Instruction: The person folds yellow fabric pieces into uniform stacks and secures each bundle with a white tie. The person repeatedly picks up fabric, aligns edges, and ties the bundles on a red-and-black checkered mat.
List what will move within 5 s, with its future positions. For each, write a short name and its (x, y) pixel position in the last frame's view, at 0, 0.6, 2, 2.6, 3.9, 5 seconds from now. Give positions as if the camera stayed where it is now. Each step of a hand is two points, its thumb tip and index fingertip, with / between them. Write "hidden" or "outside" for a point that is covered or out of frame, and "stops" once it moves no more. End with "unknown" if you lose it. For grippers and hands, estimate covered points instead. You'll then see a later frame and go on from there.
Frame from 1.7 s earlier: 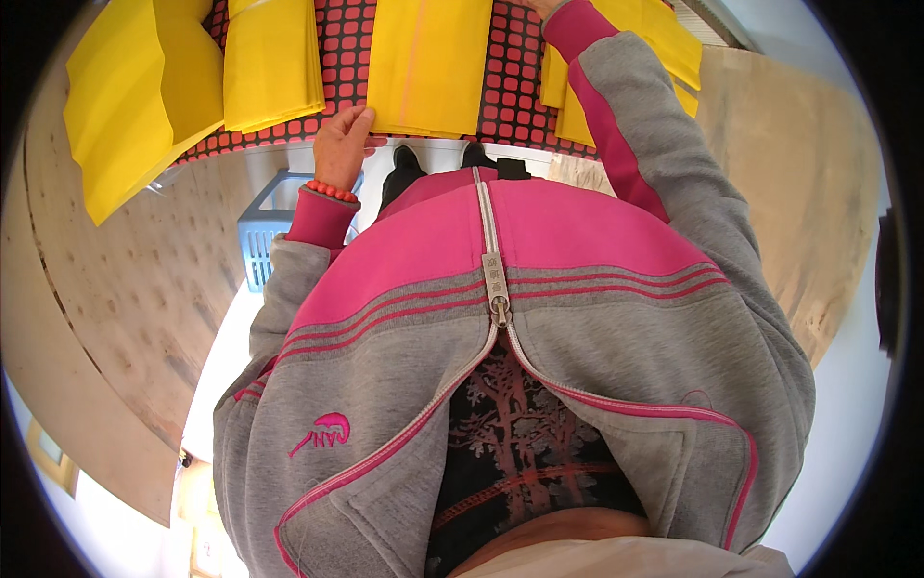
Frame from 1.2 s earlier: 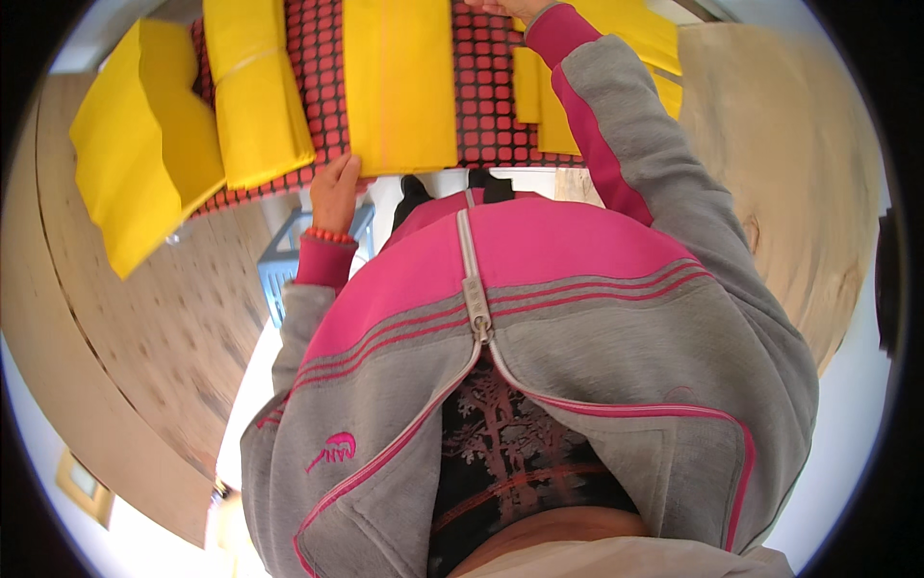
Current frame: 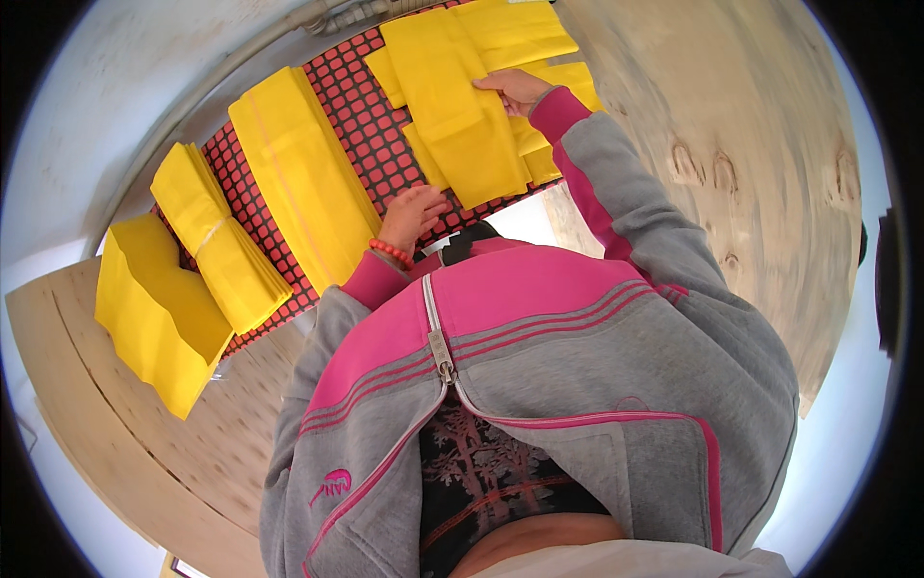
folded yellow fabric piece: (453, 104) (443, 114) (312, 180) (326, 174) (324, 180) hidden
stack of folded yellow fabric: (303, 173) (303, 173) hidden hidden (320, 192) (329, 172)
left hand: (434, 188)/(439, 189) (440, 188)/(448, 182) (330, 273)/(336, 260) (293, 258)/(291, 254) (287, 200)/(298, 195) (287, 174)/(312, 170)
right hand: (473, 81)/(472, 89) (463, 70)/(452, 78) (299, 116)/(298, 115) (306, 116)/(329, 96) (295, 167)/(289, 129) (323, 148)/(320, 117)

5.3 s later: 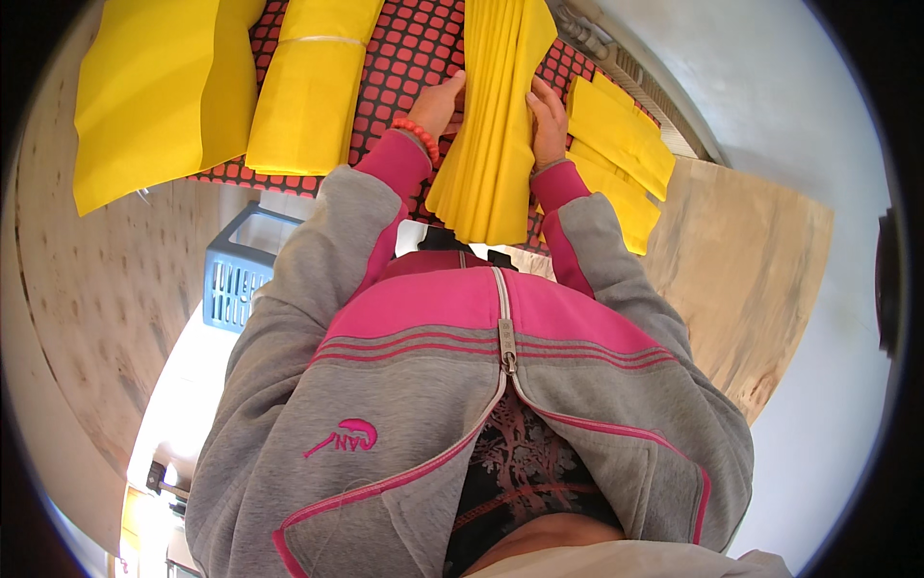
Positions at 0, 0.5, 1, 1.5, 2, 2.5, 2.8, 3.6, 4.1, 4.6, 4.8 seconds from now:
stack of folded yellow fabric: (497, 116) (510, 117) (508, 119) (504, 119) (499, 119) (497, 121) (489, 121) (478, 120) (476, 109) (476, 107) (484, 105)
left hand: (461, 71)/(476, 93) (483, 70)/(492, 90) (481, 76)/(487, 87) (492, 78)/(495, 89) (493, 81)/(494, 91) (492, 86)/(491, 91) (472, 84)/(477, 95) (452, 125)/(434, 114) (453, 117)/(449, 110) (388, 187)/(390, 185) (239, 218)/(248, 215)
right hand: (532, 96)/(531, 76) (544, 98)/(535, 82) (543, 98)/(534, 82) (542, 97)/(533, 81) (537, 95)/(530, 81) (534, 94)/(529, 80) (524, 93)/(525, 77) (531, 87)/(525, 88) (531, 99)/(508, 99) (548, 101)/(515, 103) (547, 103)/(520, 105)

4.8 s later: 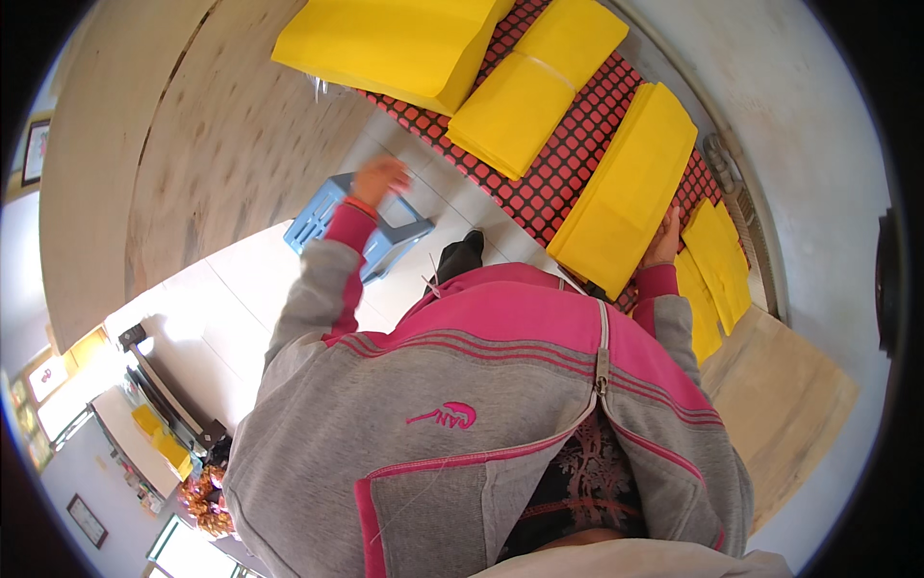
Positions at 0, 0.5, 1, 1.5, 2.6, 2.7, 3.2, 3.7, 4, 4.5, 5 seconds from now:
stack of folded yellow fabric: (630, 188) (637, 192) (645, 198) (645, 201) (631, 186) stops
white plastic tie: hidden hidden hidden (307, 116) (699, 253) (696, 291) (683, 179) (671, 222) (654, 235) (634, 232) (626, 239)
left hand: (397, 164)/(404, 167) (299, 97)/(301, 96) (313, 86)/(311, 82) (300, 146)/(305, 145) (629, 318)/(613, 326) (627, 298)/(611, 309) (596, 147)/(610, 171) (616, 160)/(634, 182) (623, 197)/(631, 206) (612, 189)/(616, 193) (596, 165)/(602, 176)
right hand: (678, 209)/(656, 202) (677, 214)/(659, 200) (677, 219)/(658, 208) (673, 220)/(658, 209) (713, 280)/(683, 269) (739, 281)/(716, 268) (705, 223)/(693, 209) (671, 224)/(661, 214) (650, 230)/(638, 224) (633, 230)/(624, 227) (633, 236)/(620, 245)

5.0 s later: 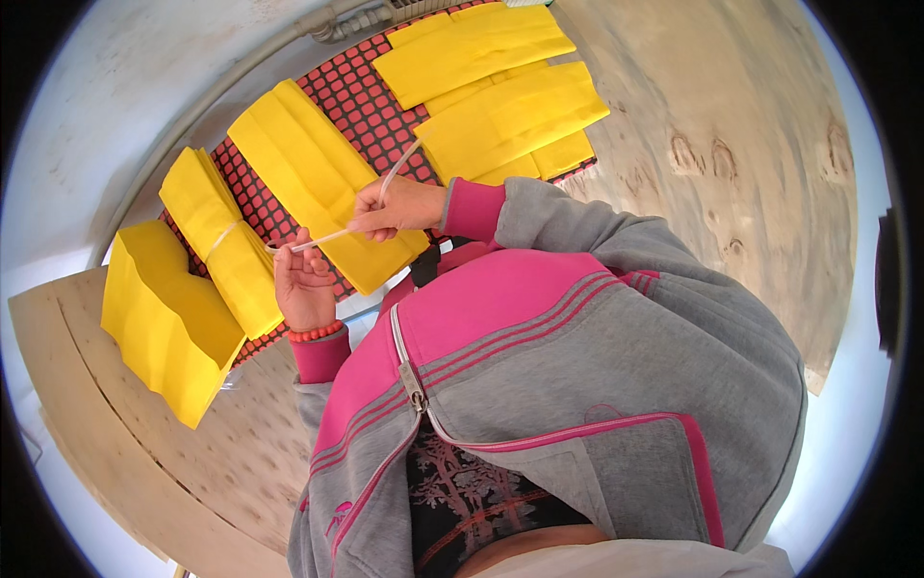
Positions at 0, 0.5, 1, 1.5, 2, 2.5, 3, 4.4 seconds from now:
white plastic tie: (361, 223) (355, 190) (332, 165) (320, 166) (325, 169) stops
left hand: (279, 252)/(291, 245) (294, 249)/(300, 243) (275, 227)/(281, 222) (271, 217)/(276, 213) (283, 209)/(289, 206) (292, 205)/(298, 202) (298, 199)/(303, 197) (293, 187)/(308, 172)
right hand: (350, 227)/(367, 230) (361, 178)/(365, 180) (350, 140)/(353, 142) (352, 126)/(353, 132) (356, 133)/(361, 136) stops

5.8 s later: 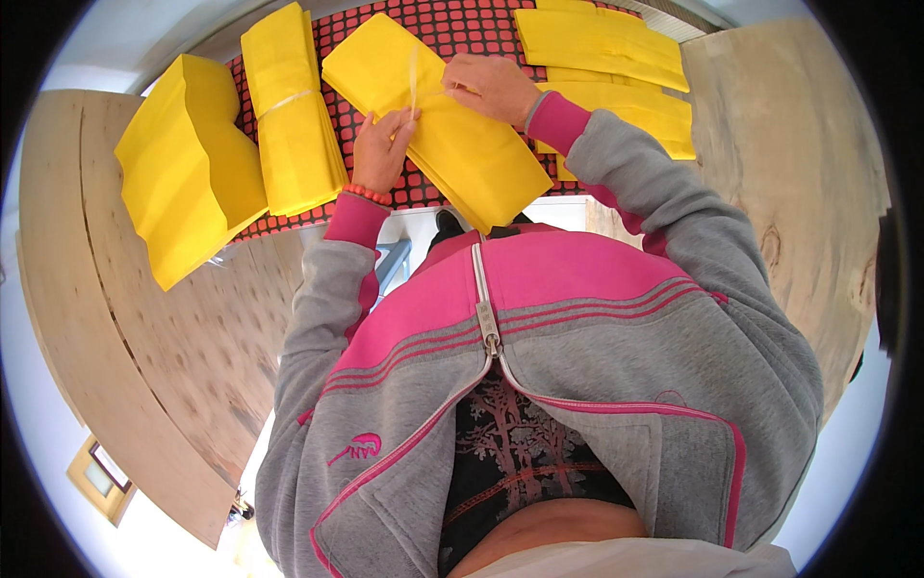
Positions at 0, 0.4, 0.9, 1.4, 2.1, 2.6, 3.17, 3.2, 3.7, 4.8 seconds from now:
white plastic tie: (414, 95) (416, 91) (427, 98) (415, 88) (419, 91) (409, 98) (422, 87) (420, 89) (408, 87) (434, 88)
left hand: (412, 124)/(417, 116) (416, 109)/(409, 113) (427, 101)/(430, 110) (421, 99)/(427, 114) (412, 100)/(422, 105) (401, 94)/(416, 100) (415, 108)/(419, 100) stops
right hand: (453, 88)/(456, 83) (442, 98)/(445, 95) (438, 104)/(438, 101) (433, 104)/(438, 105) (427, 93)/(437, 89) (428, 112)/(427, 105) (435, 83)/(438, 82) (432, 84)/(435, 83) (418, 96)/(415, 96) (435, 69)/(434, 77)

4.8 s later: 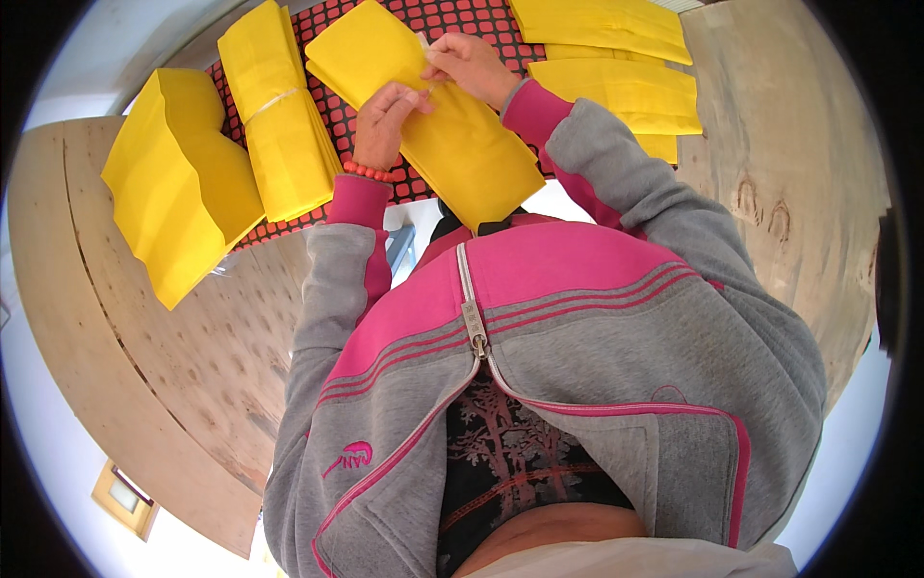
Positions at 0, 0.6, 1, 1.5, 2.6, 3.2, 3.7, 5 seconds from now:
white plastic tie: (429, 75) (404, 87) (403, 111) (405, 88) (422, 77) (416, 88) (415, 82) (419, 94)
left hand: (413, 95)/(422, 104) (404, 100)/(410, 109) (378, 113)/(386, 122) (394, 79)/(398, 84) (419, 95)/(419, 97) (422, 101)/(424, 96) (419, 99)/(417, 104) (419, 104)/(416, 102)
right hand: (427, 55)/(427, 63) (409, 81)/(418, 82) (412, 103)/(419, 97) (412, 94)/(419, 92) (428, 56)/(432, 73) (404, 70)/(418, 72) (425, 87)/(431, 88) (422, 93)/(418, 88)

